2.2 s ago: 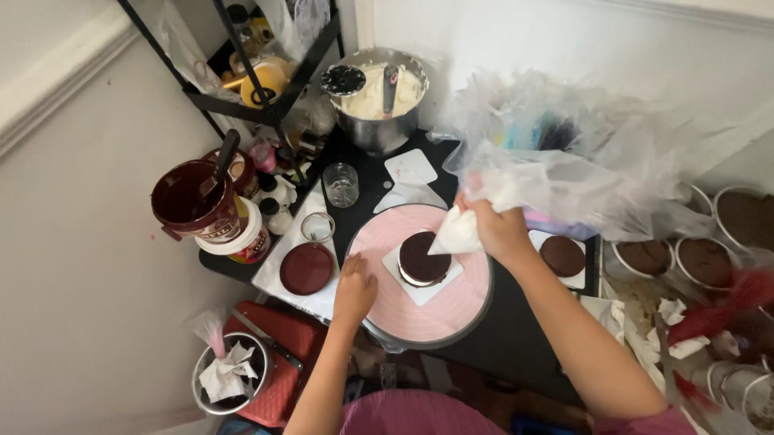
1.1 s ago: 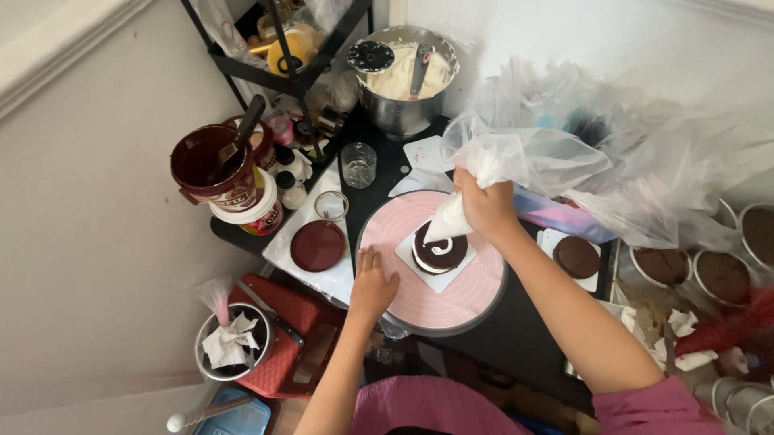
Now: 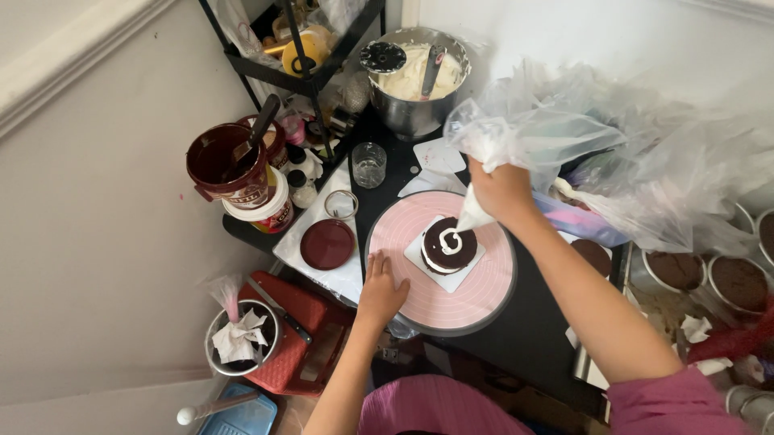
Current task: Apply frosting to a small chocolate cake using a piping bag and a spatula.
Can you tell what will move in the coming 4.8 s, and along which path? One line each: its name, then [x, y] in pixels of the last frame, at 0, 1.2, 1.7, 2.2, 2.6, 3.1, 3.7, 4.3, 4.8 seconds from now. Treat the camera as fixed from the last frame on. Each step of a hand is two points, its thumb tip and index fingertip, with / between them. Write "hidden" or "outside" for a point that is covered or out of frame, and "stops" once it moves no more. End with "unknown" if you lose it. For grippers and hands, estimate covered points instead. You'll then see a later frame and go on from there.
white frosting piping bag: [490, 179] [573, 217] [587, 307] [566, 307] [563, 308] stops
left hand: [407, 283]/[387, 260] [401, 282]/[406, 268] [473, 347]/[475, 340] [476, 350]/[484, 329] [435, 328]/[434, 321] [411, 307]/[405, 300] [412, 311]/[410, 301] [428, 330]/[430, 321] [422, 338]/[424, 324]
right hand: [469, 153]/[473, 141] [619, 190]/[608, 193] [651, 295]/[629, 310] [599, 291]/[596, 311] [603, 294]/[597, 308] [600, 291]/[600, 325] [594, 291]/[593, 325] [590, 291]/[597, 313] [595, 294]/[594, 302]

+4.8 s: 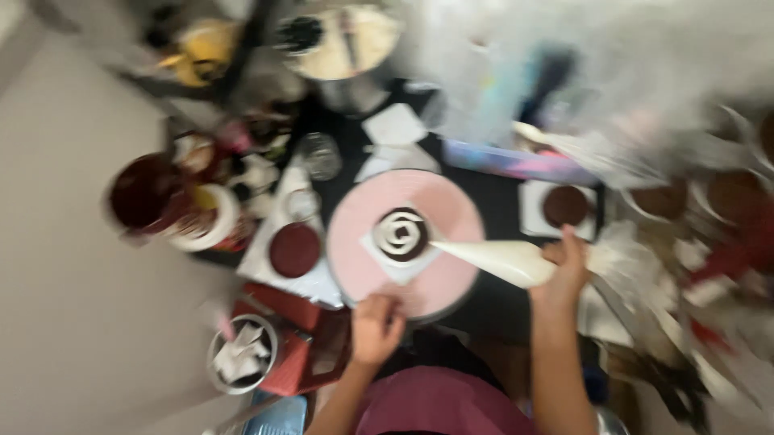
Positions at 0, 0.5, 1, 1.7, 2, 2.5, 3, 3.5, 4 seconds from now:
white frosting piping bag: [526, 262] [661, 367] [724, 373] [703, 316] stops
black-handled offset spatula: [635, 336] [635, 336] [635, 336] [635, 336] [646, 334] [657, 317] [502, 268] [390, 234] [361, 194]
pink cake turntable: [406, 244] [427, 242] [427, 242] [427, 242] [427, 242] [427, 242] [426, 238] [401, 238] [396, 238]
small chocolate layer cake on white board: [400, 236] [423, 231] [423, 231] [423, 231] [423, 231] [423, 231] [423, 231] [394, 224] [394, 233]
left hand: [400, 317]/[399, 302] [599, 332]/[594, 308] [636, 387]/[632, 368] [563, 357]/[566, 353] [559, 345]/[564, 339] [423, 291]/[425, 287] [380, 277]/[368, 255] [424, 306]/[421, 293] [407, 305]/[405, 291]
right hand: [570, 231]/[570, 239] [692, 376]/[693, 394] [683, 377]/[674, 402] [702, 386]/[713, 387] [656, 372]/[677, 358] [651, 359]/[667, 355] [543, 288]/[544, 266] [396, 212]/[398, 200] [358, 212]/[364, 204]

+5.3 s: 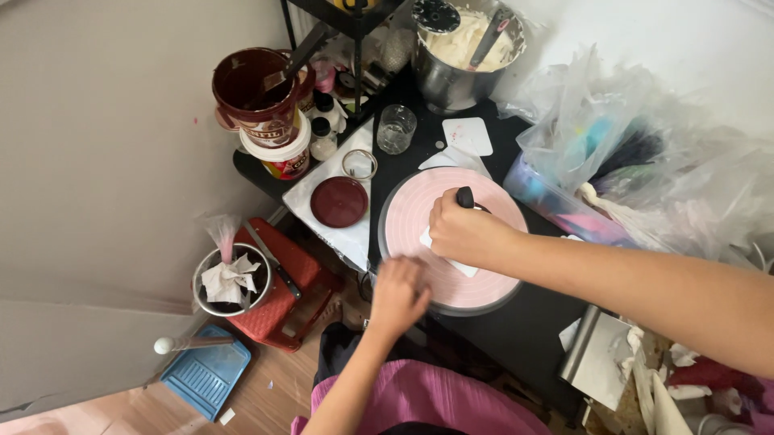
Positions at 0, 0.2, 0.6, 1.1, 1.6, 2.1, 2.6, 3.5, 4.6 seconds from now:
black-handled offset spatula: [462, 208] [459, 207] [458, 208] [463, 209] [464, 209] [459, 209] [458, 210] [462, 208] [444, 184]
left hand: [430, 288]/[424, 271] [429, 295]/[427, 278] [437, 308]/[434, 294] [446, 313]/[441, 297] [449, 307]/[448, 290] [434, 299]/[435, 291] [430, 301]/[429, 290] [448, 308]/[443, 295] [438, 303]/[432, 299]
right hand: [446, 218]/[463, 217] [444, 216]/[461, 218] [444, 218]/[460, 219] [449, 216]/[465, 217] [450, 215]/[467, 217] [445, 216]/[462, 216] [445, 216]/[462, 217] [449, 213]/[465, 214] [426, 180]/[440, 189]

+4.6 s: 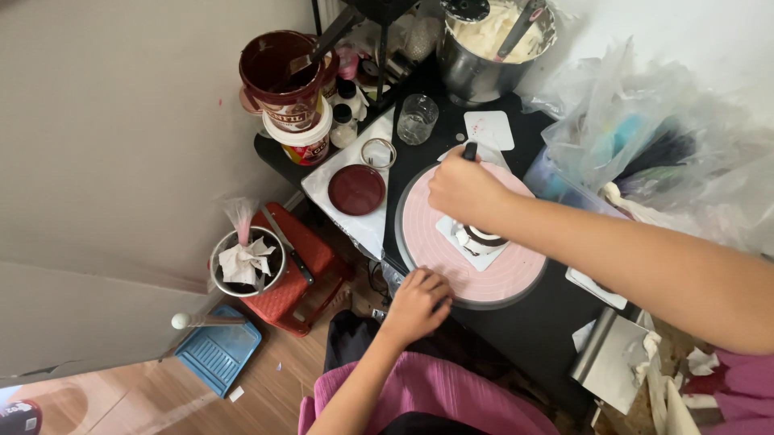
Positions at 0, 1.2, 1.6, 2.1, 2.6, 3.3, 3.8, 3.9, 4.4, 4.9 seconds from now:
black-handled offset spatula: [466, 181] [479, 194] [478, 197] [478, 198] [482, 196] [486, 197] [557, 242] [556, 253] [528, 277] [532, 280]
left hand: [453, 302]/[447, 297] [428, 273]/[426, 265] [442, 290]/[442, 279] [426, 271]/[427, 265] [422, 270]/[421, 264] [430, 274]/[428, 263] [425, 267]/[417, 247] [439, 283]/[430, 267] [430, 264]/[420, 244] [448, 277]/[435, 260]
right hand: [448, 177]/[462, 187] [462, 201]/[478, 205] [461, 206]/[478, 208] [460, 207]/[476, 210] [462, 203]/[477, 206] [465, 206]/[479, 210] [614, 244]/[637, 234] [607, 278]/[614, 275] [559, 302]/[567, 297] [561, 307]/[571, 301]

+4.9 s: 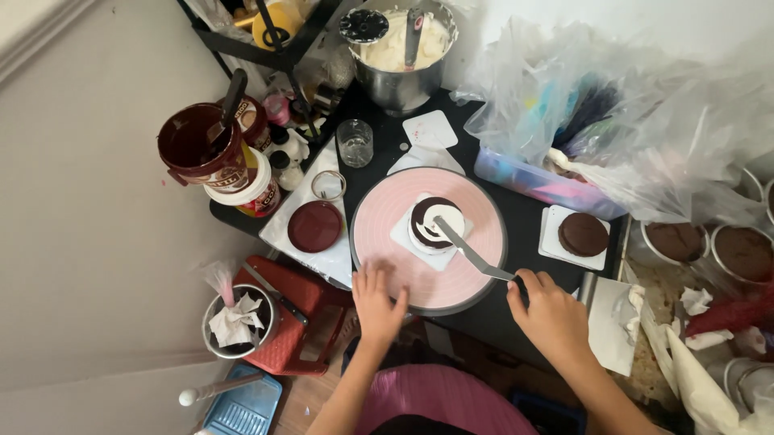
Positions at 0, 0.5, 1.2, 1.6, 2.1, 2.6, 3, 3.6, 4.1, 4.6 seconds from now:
black-handled offset spatula: [484, 266] [478, 269] [494, 224] [488, 224] [476, 249] [482, 255] [464, 250] [477, 234] [480, 252] [461, 264]
pink cake turntable: [428, 240] [433, 243] [427, 242] [428, 242] [431, 243] [430, 244] [428, 244] [434, 249] [437, 251] [442, 248]
small chocolate layer cake on white board: [437, 225] [430, 227] [427, 230] [428, 230] [432, 228] [430, 228] [431, 227] [437, 233] [445, 237] [449, 237]
left hand: [406, 284]/[391, 271] [387, 284]/[371, 272] [406, 274]/[393, 262] [407, 274]/[396, 259] [402, 276]/[394, 262] [399, 291]/[398, 281] [395, 282]/[393, 278] [409, 302]/[409, 296] [390, 281]/[392, 279] [398, 279]/[398, 277]
right hand: [516, 286]/[525, 277] [513, 288]/[520, 281] [475, 264]/[479, 259] [464, 268]/[469, 260] [505, 271]/[505, 272] [514, 267]/[518, 260] [492, 264]/[500, 250] [506, 245]/[516, 237] [512, 262]/[519, 247] [491, 279]/[504, 287]

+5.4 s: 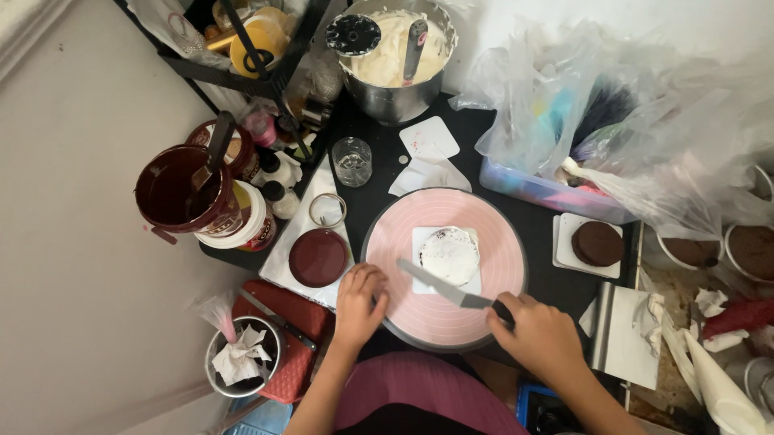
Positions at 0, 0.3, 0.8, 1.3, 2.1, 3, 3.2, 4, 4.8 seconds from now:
black-handled offset spatula: [462, 297] [503, 301] [499, 312] [500, 308] [498, 306] [493, 303] [491, 293] [454, 242] [400, 207]
pink cake turntable: [444, 268] [444, 267] [448, 266] [450, 266] [450, 269] [444, 268] [445, 268] [439, 264] [430, 261]
small chocolate layer cake on white board: [449, 256] [448, 255] [452, 252] [454, 253] [455, 255] [449, 256] [451, 254] [443, 252] [432, 252]
left hand: [386, 291]/[384, 278] [387, 294]/[384, 271] [401, 300]/[394, 292] [409, 312]/[398, 291] [420, 335]/[415, 315] [389, 310]/[366, 290] [389, 309]/[367, 288] [398, 314]/[387, 290] [415, 334]/[412, 314]
right hand: [493, 313]/[505, 309] [544, 328]/[554, 319] [537, 335]/[542, 331] [538, 331]/[543, 331] [535, 329]/[542, 327] [529, 314]/[530, 299] [525, 305]/[530, 289] [502, 243]/[489, 221] [403, 225]/[408, 223]

